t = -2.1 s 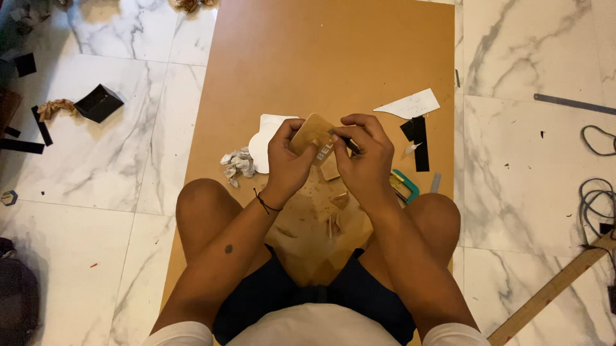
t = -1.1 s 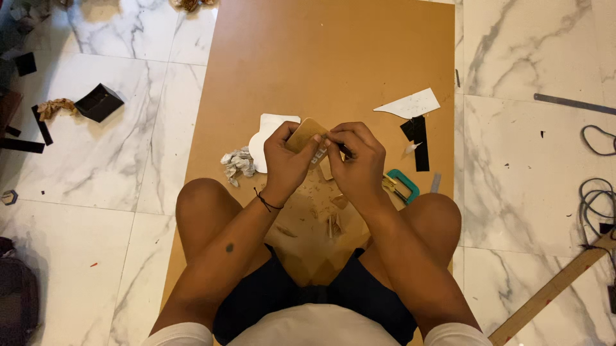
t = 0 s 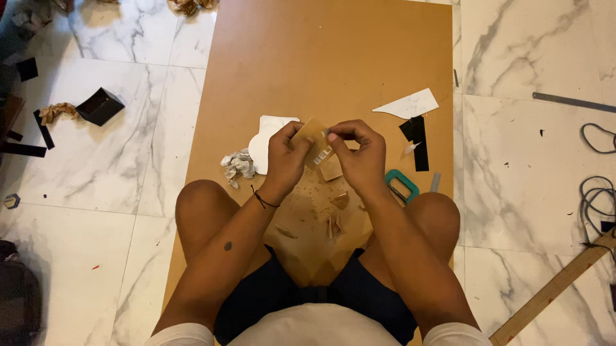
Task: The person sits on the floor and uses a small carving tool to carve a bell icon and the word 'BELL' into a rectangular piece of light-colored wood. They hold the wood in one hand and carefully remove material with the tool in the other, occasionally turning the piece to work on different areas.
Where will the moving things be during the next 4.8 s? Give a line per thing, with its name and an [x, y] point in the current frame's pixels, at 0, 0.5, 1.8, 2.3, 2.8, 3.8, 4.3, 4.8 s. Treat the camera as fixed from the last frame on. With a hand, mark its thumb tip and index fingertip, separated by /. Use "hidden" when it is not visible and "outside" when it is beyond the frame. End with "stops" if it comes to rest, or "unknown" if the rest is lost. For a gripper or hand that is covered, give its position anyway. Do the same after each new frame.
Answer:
tan BELL plaque with bell icon: [314, 142] [315, 140] [311, 138] [308, 139] [309, 140] [306, 137] [306, 137] [301, 129]
left hand: [312, 138]/[314, 136] [314, 140]/[316, 136] [311, 137]/[312, 134] [311, 137]/[310, 135] [312, 135]/[312, 137] [315, 135]/[309, 133] [319, 132]/[311, 131] [291, 123]/[293, 118]
right hand: [330, 136]/[329, 132] [332, 133]/[333, 127] [330, 137]/[327, 134] [327, 138]/[324, 135] [325, 138]/[322, 135] [325, 138]/[322, 136] [325, 137]/[320, 135] [325, 144]/[320, 142]

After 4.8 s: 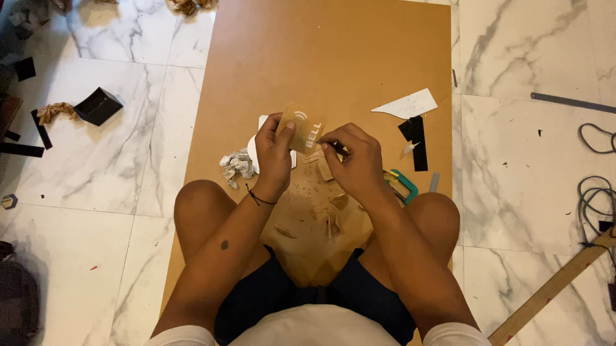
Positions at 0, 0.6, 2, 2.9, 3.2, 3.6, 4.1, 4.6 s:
left hand: [291, 122]/[292, 118] [308, 135]/[306, 125] [307, 132]/[301, 122] [310, 135]/[301, 123] [311, 135]/[301, 124] [312, 135]/[301, 123] [313, 135]/[303, 122] [307, 131]/[302, 122]

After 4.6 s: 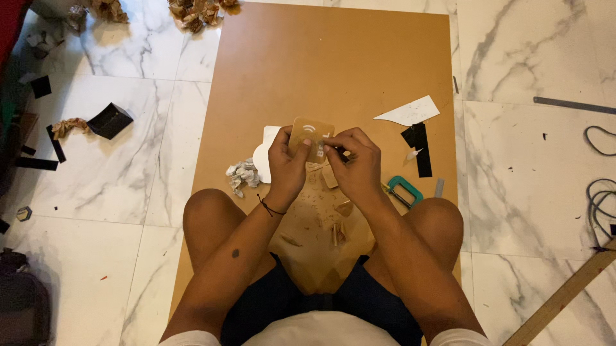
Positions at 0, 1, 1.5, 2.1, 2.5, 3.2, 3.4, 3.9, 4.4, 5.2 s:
left hand: [310, 140]/[305, 132] [311, 143]/[311, 134] [311, 142]/[312, 135] [312, 142]/[314, 133] [312, 141]/[314, 133] [314, 141]/[315, 132] [312, 141]/[315, 133] [307, 141]/[310, 131] [302, 152]/[308, 131] [308, 151]/[309, 122]

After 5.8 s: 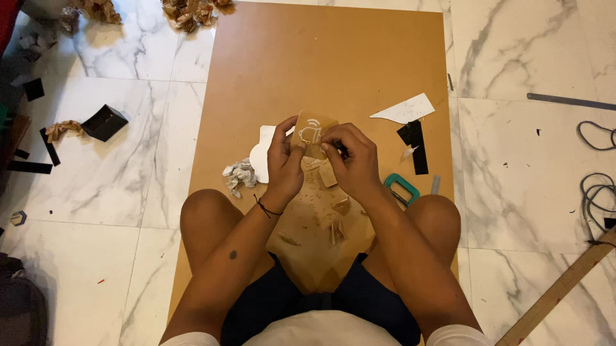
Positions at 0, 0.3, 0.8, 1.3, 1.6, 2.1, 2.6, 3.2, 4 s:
yellow and black craft knife: [343, 152] [349, 148] [350, 144] [357, 150] [363, 199] [337, 153] stops
right hand: [323, 140]/[323, 142] [333, 136]/[331, 138] [334, 137]/[336, 137] [343, 135]/[344, 129] [346, 134]/[331, 117] [322, 142]/[321, 139] stops

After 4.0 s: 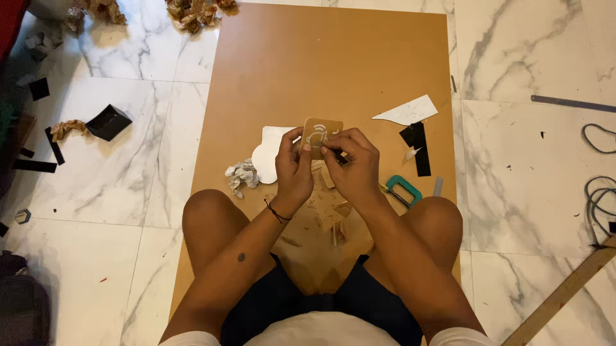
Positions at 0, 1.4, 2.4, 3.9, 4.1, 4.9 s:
tan BELL plaque with bell icon: [321, 138] [320, 138] [326, 137] [313, 128] stops
left hand: [304, 145]/[305, 129] [308, 143]/[307, 130] [309, 146]/[318, 133] [309, 144]/[299, 123] stops

